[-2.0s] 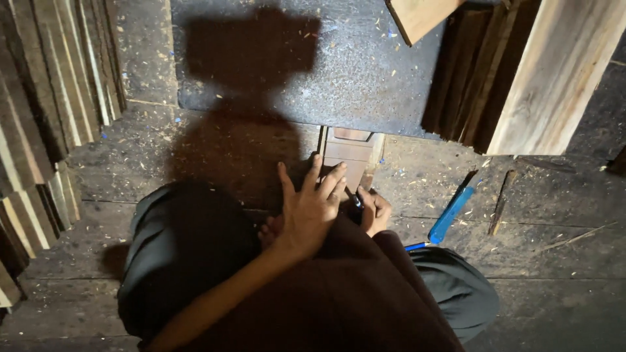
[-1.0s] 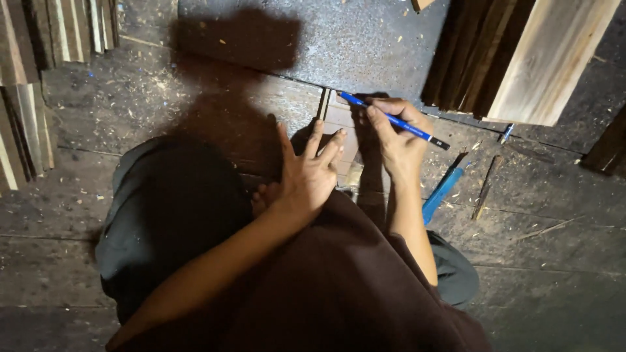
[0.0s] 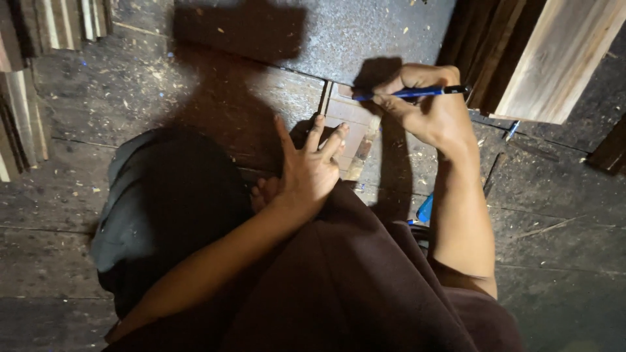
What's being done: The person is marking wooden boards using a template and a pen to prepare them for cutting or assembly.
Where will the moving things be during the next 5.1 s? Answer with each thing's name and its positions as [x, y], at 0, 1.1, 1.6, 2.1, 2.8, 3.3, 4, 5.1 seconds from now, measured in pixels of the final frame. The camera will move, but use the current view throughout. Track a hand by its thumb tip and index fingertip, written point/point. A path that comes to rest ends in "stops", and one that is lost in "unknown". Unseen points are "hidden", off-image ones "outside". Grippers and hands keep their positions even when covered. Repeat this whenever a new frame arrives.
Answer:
blue pencil with black end: [411, 93] [415, 94] [403, 163] [391, 201] [370, 205] [401, 223] [378, 205] [395, 220]
notched brown template: [350, 130] [351, 130] [349, 125] [394, 167] [405, 191] [405, 191] [405, 191] [402, 184]
reddish wooden board with pale edge: [355, 135] [355, 135] [355, 135] [355, 135] [340, 149] [345, 160] [339, 152] [344, 167]
left hand: [335, 152]/[333, 163] [337, 148]/[344, 138] [329, 159]/[336, 153] [292, 200]/[288, 171] [303, 187]/[298, 150] [306, 191]/[302, 157] [305, 185]/[304, 158] [295, 198]/[315, 168]
right hand: [379, 100]/[380, 97] [384, 102]/[381, 95] [396, 156]/[396, 134] [368, 198]/[406, 184] [353, 204]/[362, 194] [375, 216]/[378, 202] [361, 203]/[365, 192] [358, 210]/[404, 198]

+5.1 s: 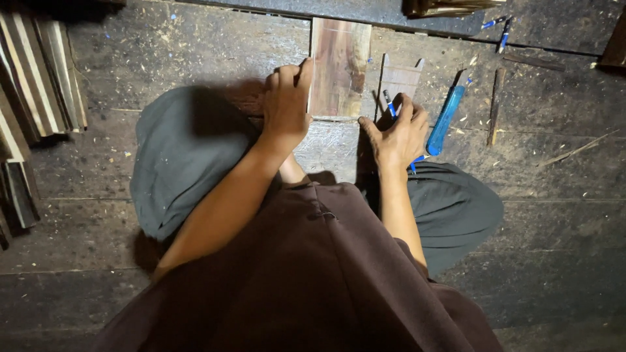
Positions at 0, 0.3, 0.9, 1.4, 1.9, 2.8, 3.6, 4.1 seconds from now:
blue pencil with black end: [397, 123] [400, 124] [345, 112] [358, 113] [358, 115] [353, 112] [349, 108] [349, 110]
notched brown template: [399, 86] [397, 85] [338, 71] [327, 77] [332, 77] [330, 74] [327, 72] [332, 74]
left hand: [298, 104]/[310, 61] [297, 108]/[309, 61] [311, 99]/[311, 62] [296, 96]/[310, 59] [305, 97]/[311, 61] [305, 106]/[312, 59] [305, 118]/[309, 59] [301, 98]/[311, 55]
right hand: [361, 120]/[402, 98] [369, 114]/[409, 98] [318, 101]/[362, 81] [335, 114]/[353, 96] [333, 112]/[350, 96] [332, 114]/[349, 93] stops

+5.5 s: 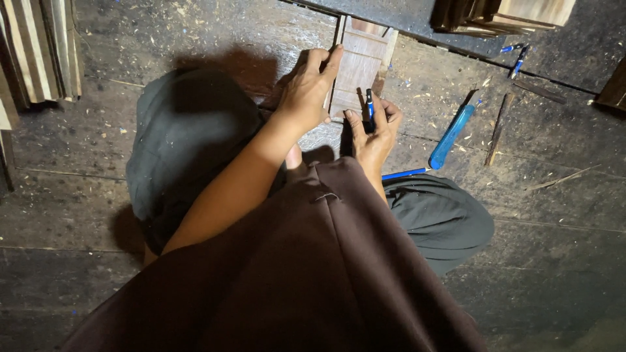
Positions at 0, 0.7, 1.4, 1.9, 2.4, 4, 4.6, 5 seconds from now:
blue pencil with black end: [371, 110] [371, 102] [370, 97] [367, 94] [371, 95] [394, 84] [337, 26] [333, 67]
notched brown template: [356, 71] [356, 64] [353, 66] [353, 63] [352, 63] [356, 33] stops
left hand: [319, 114]/[340, 46] [322, 113]/[337, 45] [321, 116]/[340, 42] [321, 111]/[342, 41] [321, 114]/[338, 42] outside outside outside
right hand: [347, 113]/[369, 94] [346, 109]/[376, 86] [352, 107]/[375, 86] [351, 105]/[374, 84] [350, 109]/[378, 82] [385, 73]/[389, 64] [332, 18]/outside [331, 51]/[337, 33]

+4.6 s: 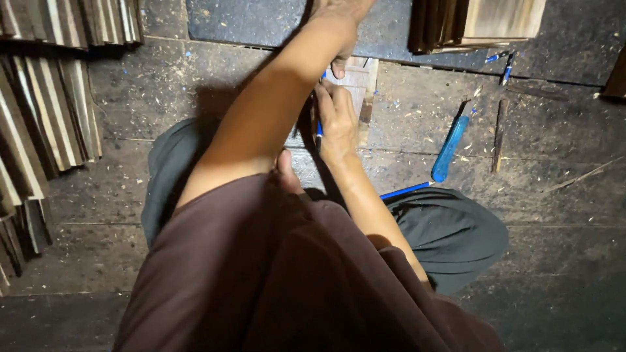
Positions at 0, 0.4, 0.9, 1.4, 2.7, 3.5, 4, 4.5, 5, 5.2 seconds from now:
blue pencil with black end: [321, 110] [321, 150] [322, 155] [320, 158] [410, 131] [419, 143] [402, 181] [405, 178] [397, 189] [407, 179]
notched brown template: [352, 95] [350, 100] [350, 98] [347, 100] [346, 117] [353, 114] [351, 116] [353, 113] [353, 109] [352, 116]
left hand: [333, 65]/[366, 3] [337, 61]/[369, 6] [336, 58]/[371, 6] [333, 55]/[374, 5] [335, 146]/[354, 113] [344, 139]/[354, 107] [342, 127]/[354, 103] [347, 131]/[354, 103] [344, 125]/[353, 102] [349, 139]/[354, 103]
right hand: [315, 103]/[319, 82] [318, 134]/[321, 118] [318, 143]/[321, 125] [315, 146]/[318, 125] [399, 111]/[397, 113] [408, 119]/[403, 128] [391, 165]/[387, 168] [392, 164]/[386, 167] [386, 178]/[380, 184] [392, 161]/[389, 168]

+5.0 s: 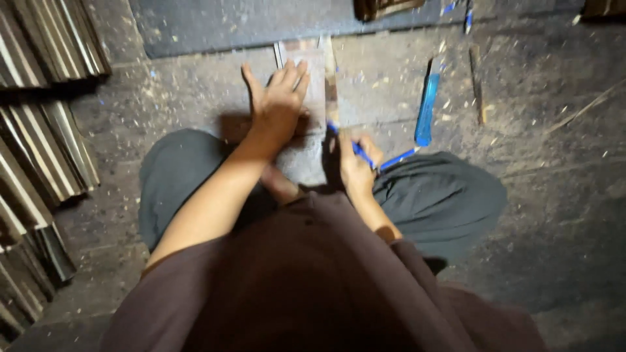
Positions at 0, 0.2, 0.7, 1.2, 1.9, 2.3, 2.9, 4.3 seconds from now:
blue pencil with black end: [355, 148] [364, 139] [355, 113] [319, 142] [345, 135] [355, 135] [373, 166] [377, 218]
notched brown template: [310, 88] [313, 97] [315, 96] [312, 98] [378, 99] stops
reddish wooden board with pale edge: [315, 86] [315, 86] [315, 86] [315, 86] [313, 92] [310, 96] [333, 103] outside
left hand: [302, 102]/[306, 79] [311, 116]/[308, 82] [307, 121]/[309, 84] [287, 123]/[285, 95] [291, 130]/[282, 101] [275, 127]/[272, 98] [292, 151]/[281, 107] outside
right hand: [343, 139]/[339, 147] [348, 125]/[347, 132] [347, 104]/[343, 117] [296, 135]/[323, 105] [342, 136]/[347, 121] [335, 139]/[336, 128] [350, 159]/[360, 138] [363, 209]/[360, 196]

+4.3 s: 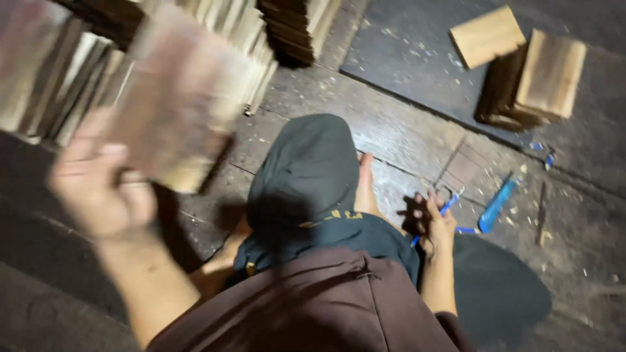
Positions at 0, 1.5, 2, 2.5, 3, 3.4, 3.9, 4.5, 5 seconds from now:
blue pencil with black end: [438, 214] [433, 199] [425, 200] [424, 198] [422, 203] [422, 201] [420, 203] [421, 204] [419, 197]
reddish wooden board with pale edge: [176, 98] [1, 80] outside outside outside outside outside outside outside
left hand: [121, 156]/[105, 112] [32, 122]/outside outside outside [42, 113]/outside [37, 83]/outside [25, 69]/outside outside [52, 94]/outside
right hand: [431, 200]/[431, 194] [425, 181]/[427, 178] [420, 182]/[417, 182] [418, 179]/[417, 180] [418, 182]/[415, 181] [419, 185]/[418, 181] [415, 186]/[413, 183] stops

